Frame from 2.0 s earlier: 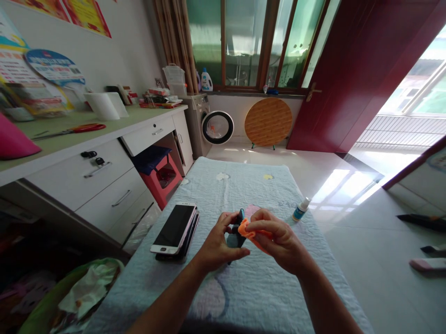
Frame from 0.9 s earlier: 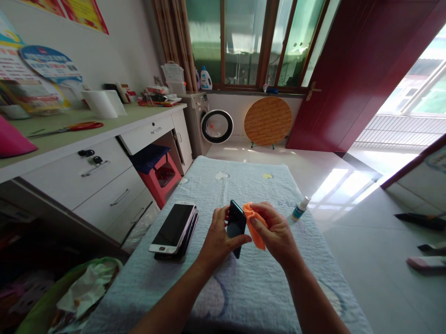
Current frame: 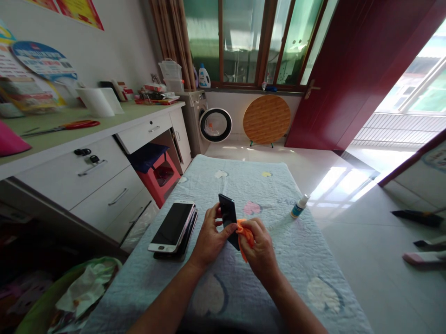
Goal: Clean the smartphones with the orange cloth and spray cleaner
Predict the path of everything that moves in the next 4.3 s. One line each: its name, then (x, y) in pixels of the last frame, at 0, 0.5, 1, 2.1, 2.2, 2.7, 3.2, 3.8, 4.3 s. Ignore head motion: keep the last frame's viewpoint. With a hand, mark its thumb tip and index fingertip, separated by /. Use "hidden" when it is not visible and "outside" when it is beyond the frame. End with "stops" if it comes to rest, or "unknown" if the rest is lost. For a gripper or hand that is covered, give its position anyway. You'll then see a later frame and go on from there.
black smartphone: (229, 220) (222, 217) (225, 221) (228, 226) (230, 228) (234, 226) (237, 227) (239, 232) (236, 233)
orange cloth: (245, 236) (238, 235) (248, 252) (254, 246) (257, 242) (255, 246) (260, 242) (254, 261) (230, 264)
left hand: (234, 222)/(225, 203) (227, 215)/(222, 208) (225, 214)/(222, 209) (224, 222)/(225, 212) (224, 222)/(226, 214) (226, 217)/(226, 217) (228, 208)/(234, 204) (233, 211)/(235, 207) (233, 212)/(235, 208)
right hand: (242, 233)/(239, 227) (237, 238)/(232, 230) (247, 253)/(243, 252) (250, 241)/(248, 240) (253, 236)/(253, 236) (252, 239)/(252, 240) (257, 235)/(257, 236) (255, 260)/(251, 262) (231, 266)/(228, 270)

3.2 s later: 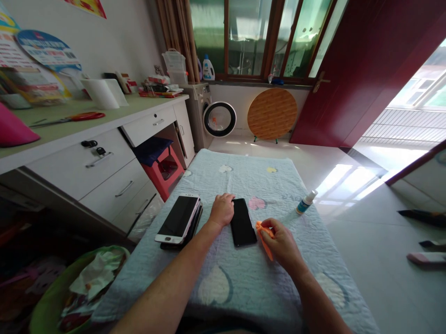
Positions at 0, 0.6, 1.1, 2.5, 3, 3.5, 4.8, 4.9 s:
black smartphone: (242, 222) (243, 226) (241, 228) (240, 227) (234, 229) (238, 229) stops
orange cloth: (265, 237) (259, 255) (235, 257) (245, 257) (225, 258) (233, 255) (235, 255) (228, 257)
left hand: (232, 202)/(239, 199) (238, 206)/(240, 202) (238, 206)/(240, 203) (227, 206)/(234, 202) (229, 207)/(235, 204) (228, 208)/(233, 205) (234, 217)/(239, 206) (234, 217)/(239, 206)
right hand: (262, 230)/(261, 230) (260, 254)/(256, 256) (236, 259)/(233, 263) (247, 257)/(246, 263) (226, 268)/(227, 270) (234, 263)/(234, 267) (235, 264)/(235, 271) (228, 267)/(229, 271)

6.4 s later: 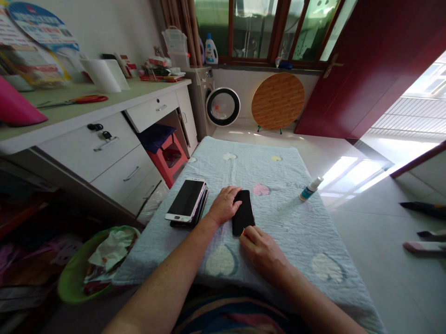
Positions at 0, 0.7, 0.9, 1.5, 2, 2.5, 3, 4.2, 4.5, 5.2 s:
orange cloth: (244, 234) (250, 235) (268, 224) (252, 198) (261, 238) (242, 220) (244, 189) (236, 223) (235, 207) (232, 210)
left hand: (240, 201)/(244, 190) (240, 202)/(244, 190) (239, 202)/(243, 189) (239, 201)/(243, 188) (239, 201)/(242, 187) (232, 198)/(237, 184) (233, 197)/(236, 181) (229, 197)/(234, 181) (228, 197)/(230, 178) (226, 198)/(228, 178)
right hand: (245, 244)/(244, 249) (254, 242)/(252, 248) (265, 221)/(260, 222) (255, 197)/(251, 202) (263, 233)/(257, 240) (246, 222)/(240, 227) (245, 189)/(240, 191) (241, 225)/(233, 229) (238, 208)/(232, 214) (236, 211)/(232, 218)

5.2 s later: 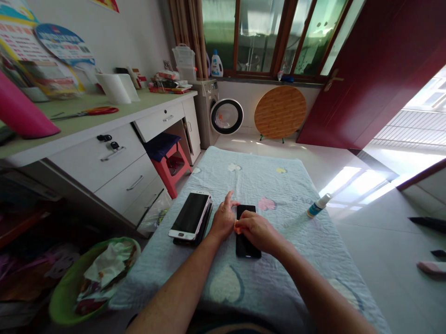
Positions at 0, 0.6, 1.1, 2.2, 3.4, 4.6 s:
orange cloth: (238, 227) (258, 237) (255, 235) (241, 244) (266, 258) (230, 254)
left hand: (230, 213)/(232, 191) (234, 213)/(235, 193) (235, 213)/(236, 193) (235, 213)/(237, 195) (238, 214)/(245, 202) (233, 210)/(241, 200)
right hand: (242, 228)/(237, 236) (262, 233)/(260, 232) (258, 239)/(255, 245) (246, 247)/(239, 253) (263, 260)/(259, 262) (229, 257)/(230, 260)

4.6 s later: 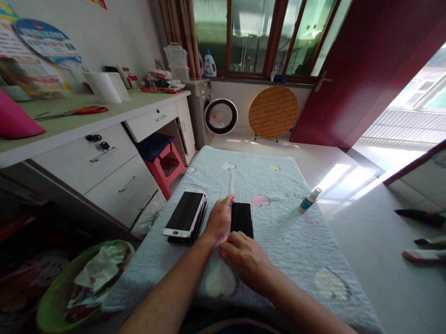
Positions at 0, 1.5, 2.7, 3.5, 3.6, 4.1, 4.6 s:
orange cloth: (224, 250) (255, 211) (247, 201) (265, 222) (266, 231) (262, 244) (267, 242)
left hand: (228, 207)/(236, 197) (232, 210)/(239, 198) (232, 210)/(237, 196) (229, 213)/(235, 201) (228, 219)/(233, 205) (234, 225)/(234, 209) (242, 220)/(248, 215)
right hand: (224, 252)/(224, 255) (255, 210)/(253, 217) (247, 200)/(243, 201) (264, 215)/(256, 215) (263, 222)/(256, 225) (257, 232)/(249, 233) (261, 229)/(253, 229)

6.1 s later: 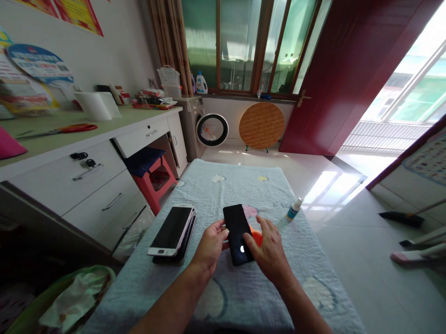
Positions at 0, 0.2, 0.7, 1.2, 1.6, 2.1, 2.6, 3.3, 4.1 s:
black smartphone: (238, 234) (247, 230) (283, 237) (302, 245) (303, 245) (301, 243) (301, 250) (301, 250) (295, 232)
orange cloth: (256, 238) (256, 239) (256, 241) (249, 234) (236, 230) (233, 232) stops
small spray cleaner bottle: (293, 210) (293, 210) (293, 210) (293, 210) (293, 210) (293, 210) (294, 208) (272, 207) (272, 207)
left hand: (232, 230)/(233, 218) (243, 229)/(242, 217) (259, 247)/(260, 232) (246, 237)/(251, 232) (240, 224)/(241, 225) (240, 226)/(238, 231) stops
right hand: (248, 233)/(254, 217) (242, 246)/(253, 216) (283, 252)/(288, 225) (299, 255)/(308, 236) (299, 251)/(308, 235) (296, 249)/(306, 234) (288, 211)/(291, 207) (278, 220)/(289, 206) (287, 227)/(298, 218)

